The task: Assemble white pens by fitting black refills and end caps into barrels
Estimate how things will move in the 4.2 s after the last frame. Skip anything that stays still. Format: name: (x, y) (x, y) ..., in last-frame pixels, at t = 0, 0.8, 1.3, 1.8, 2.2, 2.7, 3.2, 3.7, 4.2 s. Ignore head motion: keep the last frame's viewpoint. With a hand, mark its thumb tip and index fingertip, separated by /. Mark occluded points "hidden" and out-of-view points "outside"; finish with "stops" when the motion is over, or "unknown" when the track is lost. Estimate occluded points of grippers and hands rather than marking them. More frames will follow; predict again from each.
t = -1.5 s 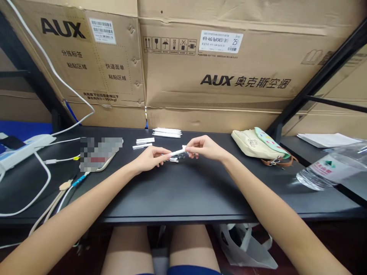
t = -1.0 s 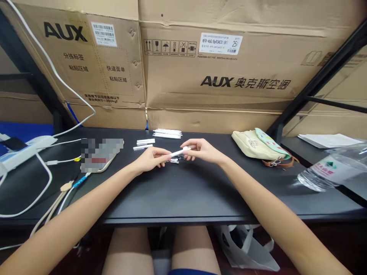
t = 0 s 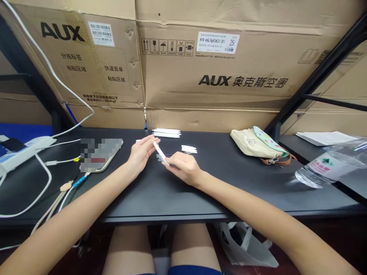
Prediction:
white pen: (161, 153) (159, 150) (160, 151) (165, 130) stops
left hand: (154, 139)/(154, 136) (153, 137)/(150, 135) (152, 136)/(148, 134) (144, 133)/(139, 133) (154, 141)/(150, 138) (163, 162)/(163, 162) (162, 162)/(160, 162) (170, 159)/(167, 161) (170, 159)/(168, 162)
right hand: (166, 163)/(165, 165) (166, 163)/(164, 166) (166, 163)/(164, 165) (177, 131)/(178, 131) (176, 130)/(174, 129) (175, 162)/(176, 163) (176, 160)/(177, 162) (174, 158)/(174, 160) (177, 156)/(175, 158)

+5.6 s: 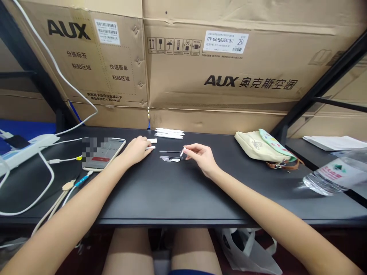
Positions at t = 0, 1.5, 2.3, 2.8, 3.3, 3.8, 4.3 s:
white pen barrel: (146, 148) (175, 158) stops
small white end cap: (182, 152) (174, 172) stops
left hand: (153, 148)/(149, 150) (177, 151)/(179, 149) stops
right hand: (184, 150)/(183, 149) (175, 178)/(174, 141) (175, 176)/(175, 141) (175, 175)/(175, 141) (173, 179)/(175, 141) stops

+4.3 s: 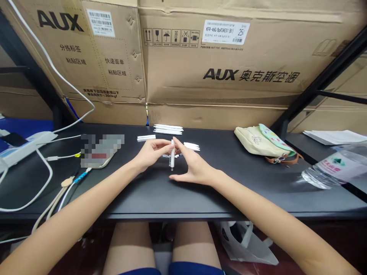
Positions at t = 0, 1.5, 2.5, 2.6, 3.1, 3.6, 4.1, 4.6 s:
white pen barrel: (173, 154) (164, 151) (165, 154) (165, 155) (169, 161) stops
small white end cap: (172, 169) (161, 164) (159, 166) (159, 167) (162, 173) stops
black pen refill: hidden (183, 133) (176, 137) (176, 138) (179, 141) stops
left hand: (176, 147)/(178, 146) (171, 143)/(169, 144) (174, 148)/(172, 148) (174, 148)/(172, 148) (177, 153)/(178, 146) (178, 156)/(180, 151) stops
right hand: (172, 176)/(173, 136) (191, 128)/(192, 130) (197, 151)/(192, 153) (197, 152)/(192, 154) (191, 145)/(190, 143) (188, 137)/(188, 135) (185, 142)/(184, 139) (193, 139)/(193, 141)

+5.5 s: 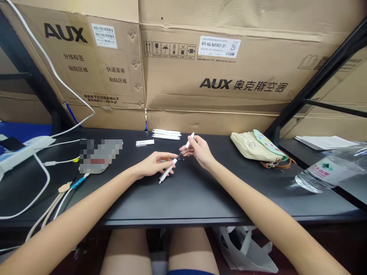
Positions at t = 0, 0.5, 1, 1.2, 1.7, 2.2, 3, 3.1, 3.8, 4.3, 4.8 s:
white pen barrel: (168, 170) (168, 171) (170, 157) (170, 157) (171, 157) (168, 157) (168, 156) (167, 157) (166, 157) (168, 154) (167, 133)
white tapered pen tip section: (190, 141) (189, 142) (183, 147) (182, 151) (183, 153) (182, 153) (160, 146) (159, 146) (159, 146) (159, 143) (156, 132)
left hand: (177, 163)/(179, 158) (178, 164)/(180, 159) (175, 158)/(176, 156) (175, 158)/(175, 156) (174, 159)/(174, 158) (174, 158)/(173, 157) (157, 139)/(154, 137) (157, 140)/(155, 138) (156, 139)/(154, 136) (155, 138)/(152, 135) (149, 140)/(150, 141)
right hand: (187, 135)/(190, 142) (186, 137)/(189, 143) (178, 152)/(180, 153) (181, 149)/(184, 153) (183, 151)/(187, 157) (181, 149)/(184, 158) (169, 163)/(167, 165) (168, 164)/(166, 167) (169, 164)/(168, 165) (172, 159)/(171, 160) (174, 135)/(175, 136)

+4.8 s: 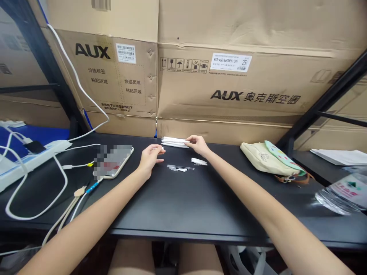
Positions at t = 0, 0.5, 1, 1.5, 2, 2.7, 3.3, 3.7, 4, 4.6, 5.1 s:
small white end cap: hidden (182, 168) (183, 170) (187, 161) (188, 167) (186, 165) (187, 166) (186, 167) (194, 157) (198, 154) (197, 153)
white pen barrel: (157, 150) (157, 150) (157, 150) (157, 150) (157, 150) (157, 150) (157, 150) (157, 150) (158, 152) (160, 154) (165, 158)
left hand: (162, 147)/(162, 147) (176, 164)/(174, 164) (178, 172)/(178, 172) (184, 162)/(181, 165) (185, 170)/(183, 171) (190, 170)/(173, 166) (191, 172)/(173, 167) (191, 172)/(174, 168) (173, 154)/(170, 151) (160, 156)/(161, 156) (167, 159)/(164, 159)
right hand: (185, 143)/(186, 143) (189, 156)/(188, 157) (187, 172)/(187, 175) (191, 163)/(191, 165) (192, 166)/(191, 167) (188, 169)/(184, 162) (189, 166)/(185, 163) (188, 169)/(184, 164) (195, 157)/(193, 154) (199, 153)/(198, 150) (198, 153)/(197, 151)

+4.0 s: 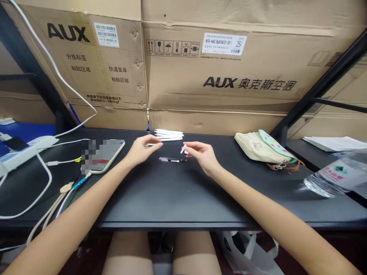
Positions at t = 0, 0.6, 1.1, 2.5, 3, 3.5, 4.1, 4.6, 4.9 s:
small white end cap: (183, 149) (188, 146) (187, 145) (171, 172) (172, 172) (172, 173) (172, 174) hidden hidden
white pen barrel: (148, 145) (151, 148) (155, 151) (172, 158) stops
left hand: (163, 146)/(161, 144) (151, 149)/(153, 149) (158, 152)/(155, 153) (176, 156)/(176, 152) (176, 156)/(176, 153) (176, 155)/(177, 153) (176, 155)/(179, 154) stops
right hand: (184, 149)/(183, 145) (188, 144)/(188, 142) (188, 144)/(188, 142) (171, 180)/(171, 143) (174, 174)/(172, 142) (172, 180)/(173, 142) (171, 176)/(173, 142) (173, 176)/(173, 142) (174, 176)/(173, 143)

